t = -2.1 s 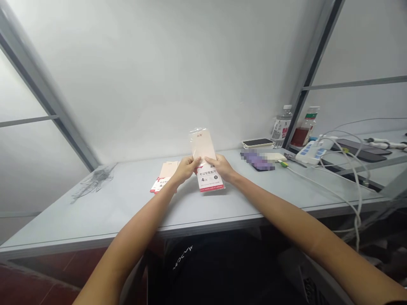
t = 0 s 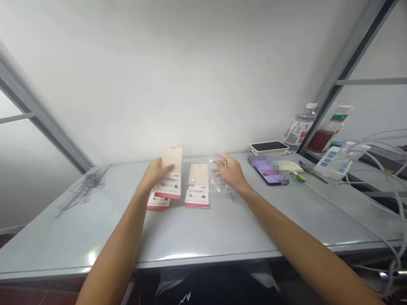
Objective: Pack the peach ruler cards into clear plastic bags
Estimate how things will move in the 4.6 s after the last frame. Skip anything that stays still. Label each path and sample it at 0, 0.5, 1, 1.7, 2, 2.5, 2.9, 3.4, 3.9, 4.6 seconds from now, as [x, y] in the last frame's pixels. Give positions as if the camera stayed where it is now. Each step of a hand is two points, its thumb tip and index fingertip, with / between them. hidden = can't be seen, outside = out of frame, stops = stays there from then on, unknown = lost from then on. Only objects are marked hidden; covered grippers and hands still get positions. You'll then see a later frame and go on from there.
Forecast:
peach ruler card: [170, 172] [191, 162] [189, 172] [183, 166] [185, 169] [185, 172] [187, 176] [187, 176] [189, 175] [198, 175]
clear plastic snap bag: [220, 175] [212, 172] [210, 165] [207, 165] [207, 167] [206, 167] [207, 172] [209, 174] [202, 174] [203, 172]
left hand: [176, 167]/[173, 166] [191, 160]/[189, 163] [191, 165]/[189, 164] [184, 161]/[181, 162] [184, 164]/[182, 166] [184, 167]/[183, 166] [187, 168]/[187, 168] [188, 168]/[188, 168] [185, 164]/[188, 163] [193, 172]/[185, 185]
right hand: [218, 161]/[216, 154] [210, 162]/[208, 156] [215, 156]/[207, 154] [215, 156]/[208, 158] [211, 161]/[207, 160] [206, 165]/[206, 158] [204, 169]/[207, 157] [208, 163]/[209, 157] [202, 166]/[197, 166] [204, 164]/[198, 167]

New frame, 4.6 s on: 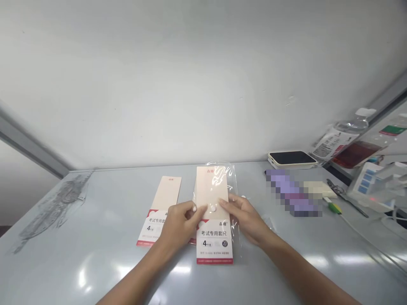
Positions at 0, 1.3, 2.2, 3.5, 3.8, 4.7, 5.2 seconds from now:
peach ruler card: [214, 215] [215, 213] [208, 222] [199, 245] stops
peach ruler card: [160, 210] [160, 210] [160, 210] [170, 192] [193, 196] [202, 196] [201, 199]
clear plastic snap bag: [221, 210] [216, 211] [211, 219] [213, 215] stops
clear plastic snap bag: [261, 218] [261, 218] [261, 218] [257, 209] [239, 199] [240, 202] [235, 198]
left hand: [205, 207]/[193, 224] [204, 206]/[199, 205] [205, 209]/[207, 217] [169, 185]/[160, 176] [188, 191]/[188, 188] [200, 204]/[194, 185] [201, 205]/[194, 188]
right hand: [223, 199]/[212, 196] [217, 212]/[212, 204] [213, 218]/[208, 211] [247, 206]/[262, 206] [237, 190]/[248, 199] [247, 190]/[248, 199] [246, 187]/[233, 174]

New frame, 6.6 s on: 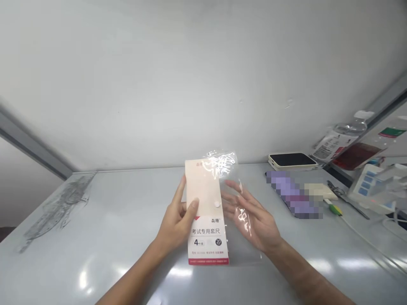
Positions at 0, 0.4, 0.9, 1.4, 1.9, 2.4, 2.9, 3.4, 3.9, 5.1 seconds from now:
peach ruler card: [206, 212] [203, 213] [215, 219] [217, 218] [221, 216] [221, 216] [218, 217] [209, 218] [208, 215] [223, 229]
clear plastic snap bag: [231, 208] [224, 207] [223, 215] [217, 214] [220, 212] [221, 214] [218, 215] [209, 217] [208, 215] [223, 227]
left hand: [199, 202]/[182, 179] [192, 198]/[180, 182] [200, 203]/[203, 217] [203, 209]/[187, 226] [212, 221]/[206, 228] [214, 220]/[211, 210] [212, 219]/[213, 229] [188, 196]/[178, 210] [198, 213]/[192, 221] [207, 224]/[211, 226]
right hand: [237, 195]/[226, 183] [223, 202]/[210, 203] [224, 200]/[215, 207] [217, 209]/[213, 216] [217, 209]/[214, 209] [219, 216]/[215, 217] [216, 216]/[212, 215] [229, 200]/[238, 213] [220, 212]/[229, 225] [224, 221]/[224, 233]

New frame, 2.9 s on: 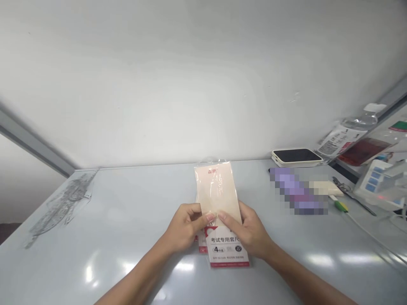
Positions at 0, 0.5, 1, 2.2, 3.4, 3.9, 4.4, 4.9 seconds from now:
peach ruler card: [222, 214] [212, 215] [211, 212] [226, 227] [227, 219] [225, 207] [179, 205] [179, 194]
clear plastic snap bag: [222, 212] [212, 214] [211, 212] [227, 224] [228, 217] [227, 202] [255, 199] [262, 201]
left hand: [216, 216]/[217, 226] [191, 193]/[181, 207] [201, 210]/[195, 218] [211, 221]/[214, 223] [210, 212]/[208, 198] [209, 200]/[208, 214] [172, 193]/[164, 198] [200, 206]/[195, 216]
right hand: [220, 213]/[216, 212] [233, 197]/[241, 210] [224, 209]/[233, 222] [228, 218]/[228, 230] [222, 213]/[219, 225] [225, 207]/[217, 208] [250, 195]/[258, 193] [238, 196]/[236, 196]

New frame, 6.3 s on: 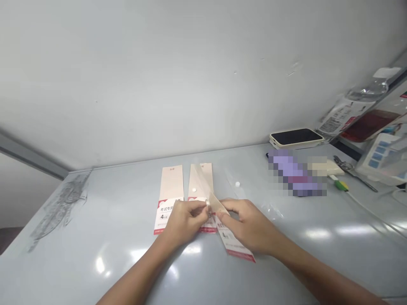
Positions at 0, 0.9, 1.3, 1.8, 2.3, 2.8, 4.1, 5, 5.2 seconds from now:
peach ruler card: [200, 193] [200, 193] [200, 193] [200, 193] [200, 193] [200, 193] [200, 193] [216, 203] [217, 205]
peach ruler card: [221, 213] [215, 203] [222, 187] [223, 184] [222, 187] [214, 196] [168, 197] stops
clear plastic snap bag: [200, 193] [200, 193] [200, 193] [200, 193] [200, 193] [200, 193] [200, 193] [215, 201] [216, 203]
clear plastic snap bag: [220, 212] [215, 201] [221, 184] [223, 182] [222, 185] [218, 192] [250, 187] [261, 192] [261, 192]
right hand: [219, 210]/[215, 225] [217, 204]/[216, 213] [225, 190]/[216, 186] [227, 188]/[218, 183] [225, 189]/[216, 186] [222, 189]/[214, 193] [249, 177]/[246, 172] [218, 197]/[211, 201] [218, 204]/[214, 209]

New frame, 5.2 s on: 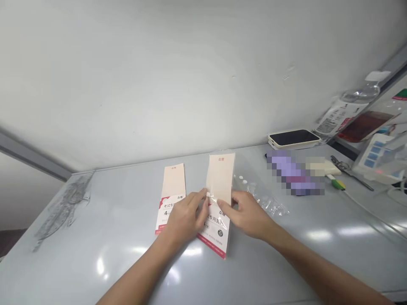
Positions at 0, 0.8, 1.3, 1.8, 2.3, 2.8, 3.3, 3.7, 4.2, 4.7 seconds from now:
peach ruler card: [218, 203] [216, 214] [214, 212] [214, 205] [212, 212] [214, 197] [194, 188] [171, 198] stops
clear plastic snap bag: [217, 202] [215, 213] [213, 210] [214, 203] [211, 210] [214, 193] [222, 181] [245, 188] [246, 187] [238, 184]
left hand: [205, 204]/[208, 192] [208, 212]/[210, 221] [205, 210]/[201, 221] [203, 203]/[205, 216] [201, 205]/[205, 208] [195, 192]/[198, 191] [181, 182]/[180, 192] [163, 188]/[158, 195] [174, 194]/[160, 201] [177, 198]/[159, 200]
right hand: [219, 203]/[215, 208] [220, 209]/[222, 224] [216, 206]/[217, 221] [215, 203]/[215, 214] [213, 211]/[209, 219] [215, 198]/[211, 192] [228, 180]/[229, 185] [246, 177]/[254, 171] [244, 182]/[256, 187] [233, 180]/[235, 181]

